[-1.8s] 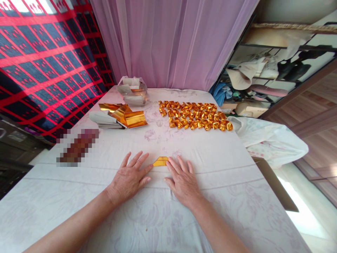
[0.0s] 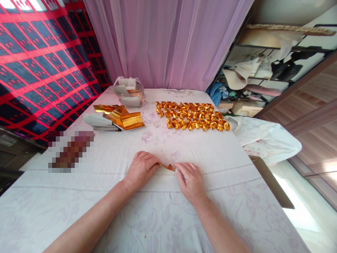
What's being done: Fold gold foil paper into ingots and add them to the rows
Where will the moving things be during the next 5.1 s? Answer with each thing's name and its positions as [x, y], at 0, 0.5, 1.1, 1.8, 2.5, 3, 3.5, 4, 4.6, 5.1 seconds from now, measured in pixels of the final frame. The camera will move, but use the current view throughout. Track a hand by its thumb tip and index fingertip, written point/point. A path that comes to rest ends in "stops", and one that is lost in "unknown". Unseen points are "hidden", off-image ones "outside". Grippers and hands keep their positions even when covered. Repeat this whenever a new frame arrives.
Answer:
left hand: [157, 164]/[160, 164] [156, 161]/[160, 162] [164, 174]/[164, 167] [159, 165]/[164, 157] [163, 166]/[165, 161] [163, 169]/[165, 162] [164, 171]/[165, 162] [163, 170]/[163, 168] stops
right hand: [178, 170]/[173, 166] [177, 170]/[175, 168] [177, 171]/[174, 170] [174, 170]/[165, 165] [173, 169]/[171, 171] [171, 168]/[170, 169] [170, 170]/[170, 172] [172, 165]/[171, 168] stops

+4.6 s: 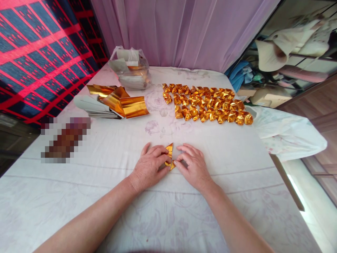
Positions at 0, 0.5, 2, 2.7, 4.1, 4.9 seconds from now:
right hand: [176, 160]/[177, 163] [176, 160]/[177, 163] [176, 161]/[177, 162] [176, 160]/[176, 158] [183, 157]/[176, 153] [185, 153]/[178, 149]

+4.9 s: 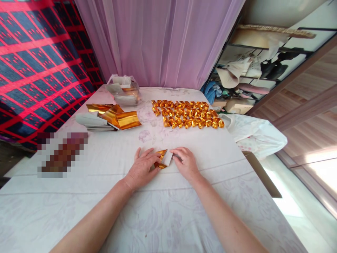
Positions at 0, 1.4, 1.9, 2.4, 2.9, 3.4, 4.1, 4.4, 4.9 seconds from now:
gold foil paper piece: [164, 158] [158, 157] stops
left hand: [157, 168]/[160, 165] [154, 172]/[156, 166] [159, 179]/[159, 166] [159, 181]/[162, 166] [162, 183]/[164, 166] stops
right hand: [175, 156]/[169, 152] [168, 165]/[163, 166] [165, 165]/[161, 166] [168, 162]/[164, 162] [168, 162]/[166, 163] [168, 161]/[166, 163] [168, 162]/[166, 163] [170, 161]/[166, 162] [167, 162]/[165, 162]

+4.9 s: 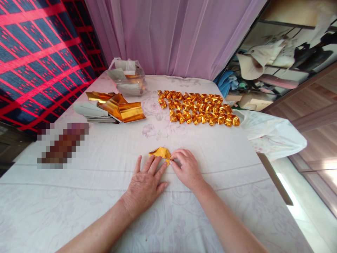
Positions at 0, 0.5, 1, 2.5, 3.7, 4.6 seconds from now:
left hand: [168, 181]/[167, 163] [168, 181]/[169, 164] [164, 183]/[165, 167] [159, 179]/[161, 169] [149, 161]/[156, 153] [155, 160]/[156, 155]

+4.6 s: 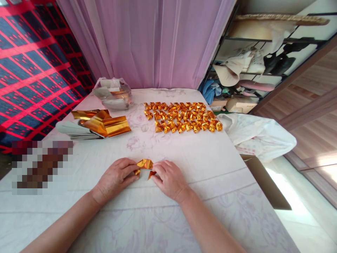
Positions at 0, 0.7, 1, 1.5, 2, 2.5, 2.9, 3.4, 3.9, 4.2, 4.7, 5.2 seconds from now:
left hand: [138, 174]/[140, 168] [136, 175]/[141, 170] [138, 174]/[141, 170] [136, 172]/[141, 169] [138, 173]/[142, 172] [137, 168]/[137, 170] [138, 167]/[137, 169] stops
right hand: [152, 175]/[152, 173] [152, 178]/[150, 174] [152, 178]/[150, 173] [155, 172]/[151, 171] [158, 171]/[153, 171] [157, 168]/[158, 172] [157, 167]/[160, 171] [158, 166]/[160, 170] [158, 166]/[159, 170] [159, 166]/[157, 168] [154, 168]/[155, 169] [152, 167]/[155, 168]

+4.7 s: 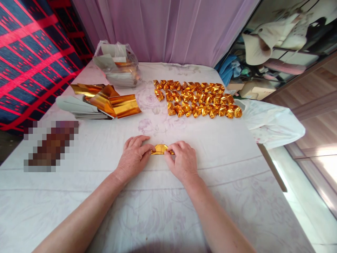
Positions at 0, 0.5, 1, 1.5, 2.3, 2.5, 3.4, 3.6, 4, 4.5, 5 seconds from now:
gold foil paper piece: [161, 150] [161, 150] [162, 150] [163, 150] [162, 150] [162, 150] [160, 150] [160, 151] [158, 151] [161, 155] [163, 160]
left hand: [149, 149]/[153, 149] [149, 150]/[153, 149] [148, 150]/[153, 150] [162, 150]/[154, 151] [148, 150]/[152, 151] [147, 150]/[152, 150] [151, 153]/[152, 151] [151, 154]/[152, 153] [152, 151]/[152, 154] [155, 154]/[154, 159] [156, 154]/[153, 159]
right hand: [167, 152]/[168, 152] [165, 151]/[168, 152] [175, 152]/[170, 152] [175, 151]/[170, 152] [175, 151]/[170, 152] [175, 151]/[170, 152] [171, 152]/[166, 143] [162, 152]/[159, 146] [163, 151]/[162, 151] [158, 154]/[159, 158] [164, 153]/[162, 158]

